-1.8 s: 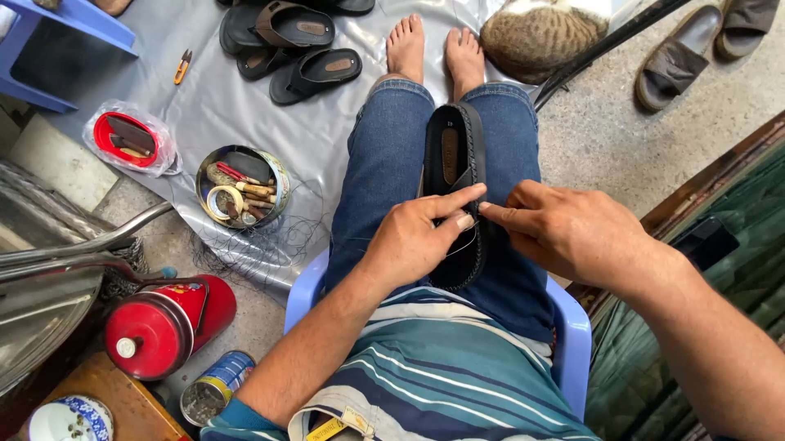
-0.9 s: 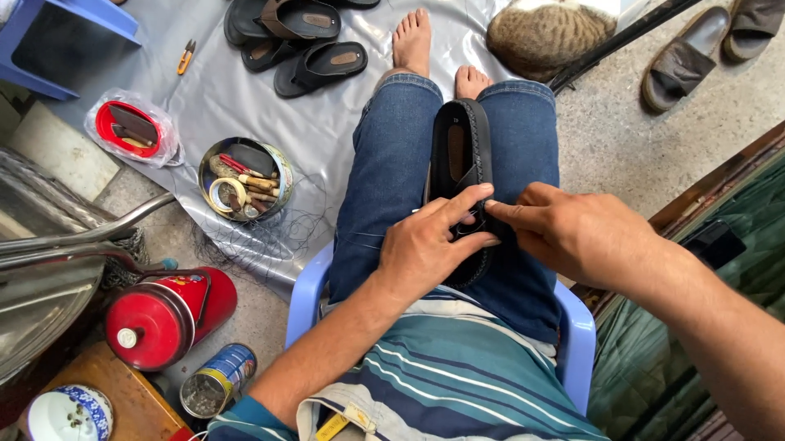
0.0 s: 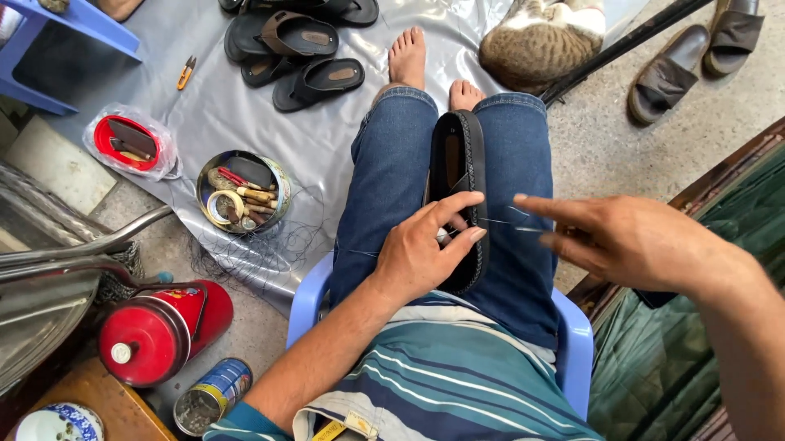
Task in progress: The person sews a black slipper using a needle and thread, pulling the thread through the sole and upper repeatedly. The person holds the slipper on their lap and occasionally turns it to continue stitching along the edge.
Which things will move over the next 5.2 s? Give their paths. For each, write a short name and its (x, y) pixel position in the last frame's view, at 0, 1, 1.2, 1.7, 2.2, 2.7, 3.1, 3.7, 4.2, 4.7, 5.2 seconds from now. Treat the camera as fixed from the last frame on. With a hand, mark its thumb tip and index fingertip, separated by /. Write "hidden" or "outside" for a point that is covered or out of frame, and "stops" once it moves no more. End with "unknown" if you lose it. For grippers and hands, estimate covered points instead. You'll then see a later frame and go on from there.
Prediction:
wooden-handled sewing awl: (549, 232) (510, 248) (526, 216) (511, 224) (513, 220) (526, 228) (528, 234) (474, 276) (478, 305) (507, 290) (524, 244)
thin sewing thread: (497, 222) (452, 242) (459, 227) (477, 232) (465, 231) (474, 224) (475, 226) (508, 219) (516, 220) (517, 217) (482, 225)
left hand: (476, 235)/(478, 196) (459, 270)/(450, 205) (432, 223)/(440, 209) (438, 255)/(442, 259) (448, 274)/(468, 267) (445, 258)/(445, 241) (451, 252)/(452, 234) (459, 353)/(474, 342) (428, 211)/(444, 207) (441, 218)/(451, 218) (301, 176)/(294, 147)
right hand: (549, 248)/(515, 198) (480, 249)/(463, 230) (483, 213)/(478, 207) (497, 225)/(487, 210) (488, 214)/(491, 209) (492, 218)/(488, 215) (492, 225)/(490, 218) (455, 274)/(460, 255) (452, 304)/(464, 249) (476, 285)/(466, 271) (498, 236)/(497, 231)

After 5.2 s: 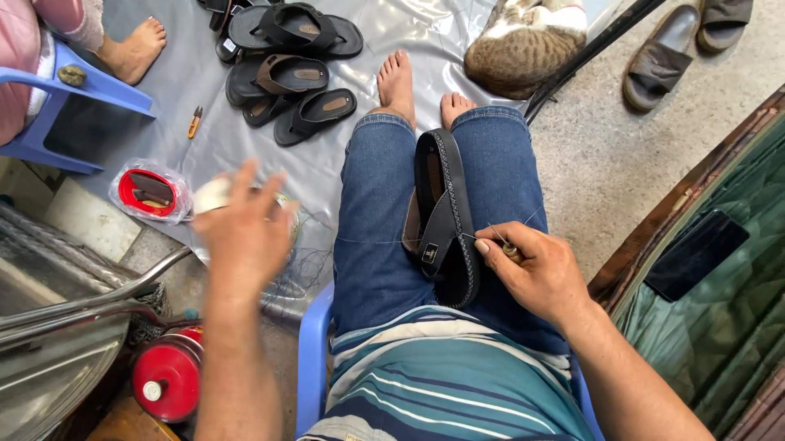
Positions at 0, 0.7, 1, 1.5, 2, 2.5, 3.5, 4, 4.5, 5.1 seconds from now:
black slipper with stitched sole: (444, 217) (447, 213) (446, 215) (441, 214) (437, 211) (434, 210) (421, 201) (418, 201) (416, 207) (425, 205)
wooden-handled sewing awl: (509, 250) (508, 247) (510, 250) (488, 230) (471, 223) (469, 221) (482, 225) (471, 225) (475, 220) (474, 212)
thin sewing thread: (466, 235) (467, 232) (466, 234) (470, 237) (467, 235) (466, 232) (369, 262) (372, 261) (420, 243) (398, 232)
left hand: (289, 208)/(280, 182) (444, 229)/(439, 180) (443, 232)/(438, 182) (436, 242)/(438, 240) (431, 236)/(431, 243) (432, 233)/(432, 243) (451, 263)/(459, 238) (448, 264)/(455, 236) (407, 257)/(415, 238) (369, 245)/(376, 240)
right hand: (483, 245)/(481, 240) (479, 242)/(480, 236) (477, 240)/(479, 237) (503, 244)/(468, 215) (493, 228)/(458, 216) (495, 224)/(458, 213) (495, 227)/(472, 217) (479, 225)/(463, 219) (473, 230)/(463, 214) (473, 247)/(467, 231)

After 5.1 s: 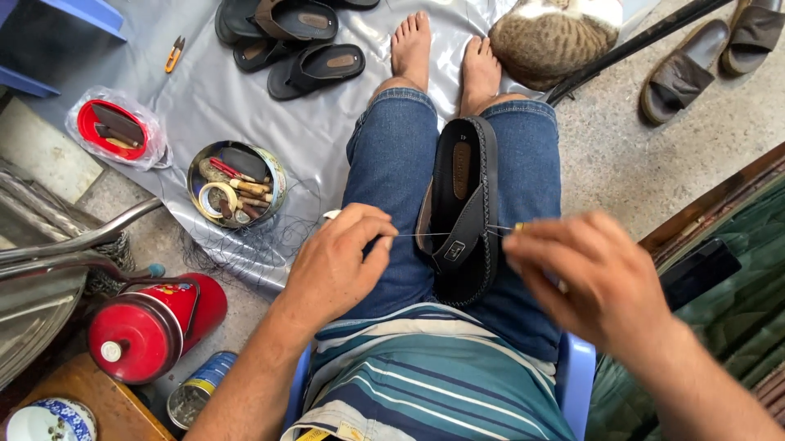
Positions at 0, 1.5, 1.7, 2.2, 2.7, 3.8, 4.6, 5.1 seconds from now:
black slipper with stitched sole: (462, 211) (477, 219) (482, 216) (484, 220) (477, 221) stops
wooden-handled sewing awl: (520, 229) (560, 237) (560, 237) (560, 237) (502, 232) (502, 232) (528, 239) (545, 244)
thin sewing thread: (423, 234) (546, 290) (462, 239) (401, 189) (450, 230) (448, 220) (511, 225) (499, 231)
left hand: (386, 241)/(392, 236) (474, 260)/(470, 274) (448, 236)/(455, 231) (242, 100)/(237, 87) (442, 230)/(450, 221) (439, 208)/(447, 197) (453, 217)/(459, 207) (487, 249)/(463, 187)
right hand: (510, 266)/(507, 247) (463, 309)/(456, 265) (478, 322)/(463, 288) (565, 331)/(552, 316) (511, 246)/(501, 234) (506, 243)/(496, 225) (582, 259)/(546, 212) (513, 244)/(510, 225)

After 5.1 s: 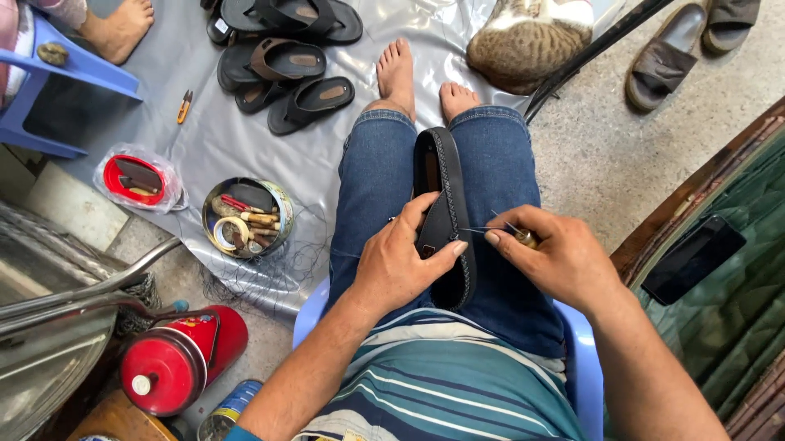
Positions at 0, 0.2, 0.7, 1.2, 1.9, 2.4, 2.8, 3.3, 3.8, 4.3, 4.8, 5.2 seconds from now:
wooden-handled sewing awl: (521, 236) (523, 237) (516, 244) (533, 245) (473, 268) (470, 259) (483, 246) (657, 236) (500, 239) (497, 231) (507, 230) (509, 242)
thin sewing thread: (476, 229) (471, 232) (467, 230) (479, 236) (449, 236) (444, 238) (448, 255) (508, 221) (474, 256) (469, 244) (381, 215) (459, 231)
left hand: (463, 247)/(436, 192) (455, 240)/(437, 195) (448, 228)/(437, 199) (446, 237)/(439, 201) (426, 230)/(434, 197) (424, 223)/(436, 226) (425, 225)/(436, 222) (425, 223)/(436, 225) (432, 223)/(445, 218) (406, 245)/(422, 229) (222, 194)/(254, 211) (410, 238)/(430, 214)
right hand: (490, 240)/(486, 223) (488, 240)/(484, 235) (478, 236)/(491, 259) (493, 242)/(495, 253) (460, 262)/(441, 249) (444, 248)/(437, 244) (452, 235)/(449, 234) (689, 154)/(722, 133) (472, 234)/(471, 226) (464, 221)/(463, 211) (472, 218)/(474, 214) (476, 228)/(472, 226)

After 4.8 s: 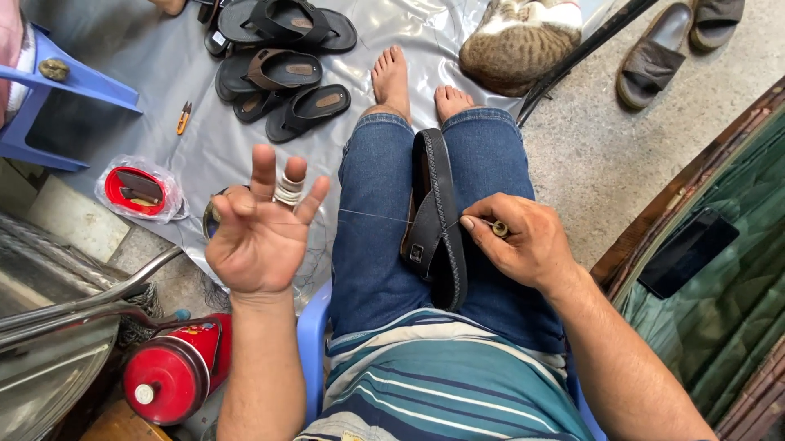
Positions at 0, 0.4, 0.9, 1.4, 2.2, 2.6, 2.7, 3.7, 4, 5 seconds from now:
wooden-handled sewing awl: (498, 228) (500, 238) (507, 233) (533, 215) (462, 223) (462, 222) (462, 223) (462, 226) (461, 223) (506, 217)
thin sewing thread: (374, 216) (452, 230) (456, 226) (471, 223) (456, 229) (443, 234) (440, 236) (409, 248) (427, 238) (476, 222)
left hand: (219, 199)/(250, 214) (404, 238)/(423, 215) (420, 218)/(432, 198) (372, 216)/(378, 213) (432, 239)/(425, 227) (433, 232)/(424, 241) (433, 232)/(424, 241) (390, 254)/(401, 250) (410, 231)/(420, 227) (463, 251)/(455, 195)
right hand: (463, 217)/(465, 213) (468, 226)/(464, 224) (469, 224)/(467, 220) (507, 228)/(493, 197) (487, 228)/(452, 217) (490, 229)/(452, 215) (490, 229)/(454, 217) (469, 233)/(461, 226) (469, 231)/(461, 223) (525, 234)/(489, 197)

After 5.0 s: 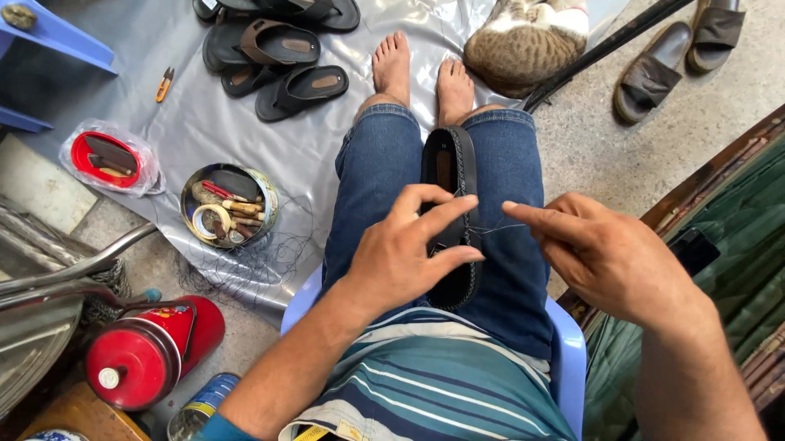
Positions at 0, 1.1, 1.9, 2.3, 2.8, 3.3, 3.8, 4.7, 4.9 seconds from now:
black slipper with stitched sole: (450, 216) (452, 216) (456, 221) (455, 220) (455, 221) (443, 220) (445, 214) (438, 199) (439, 200)
wooden-handled sewing awl: (521, 225) hidden (519, 229) (523, 235) (526, 235) (503, 230) (478, 224) (482, 231) (486, 230)
thin sewing thread: (491, 229) (508, 231) (482, 180) (493, 172) (491, 179) (499, 230) (462, 231) (356, 271) (361, 270)
left hand: (476, 258)/(472, 199) (460, 250)/(464, 244) (307, 169)/(332, 196) (424, 238)/(448, 207) (433, 216)/(446, 200) (373, 214)/(381, 186) (434, 242)/(432, 237) (473, 252)/(464, 253) (479, 250)/(463, 254)
right hand: (540, 245)/(506, 203) (580, 216)/(573, 212) (487, 219)/(483, 214) (485, 222)/(483, 218) (487, 231)/(485, 220) (632, 214)/(615, 180) (502, 234)/(469, 219) (499, 245)/(477, 220) (500, 233)/(478, 219)

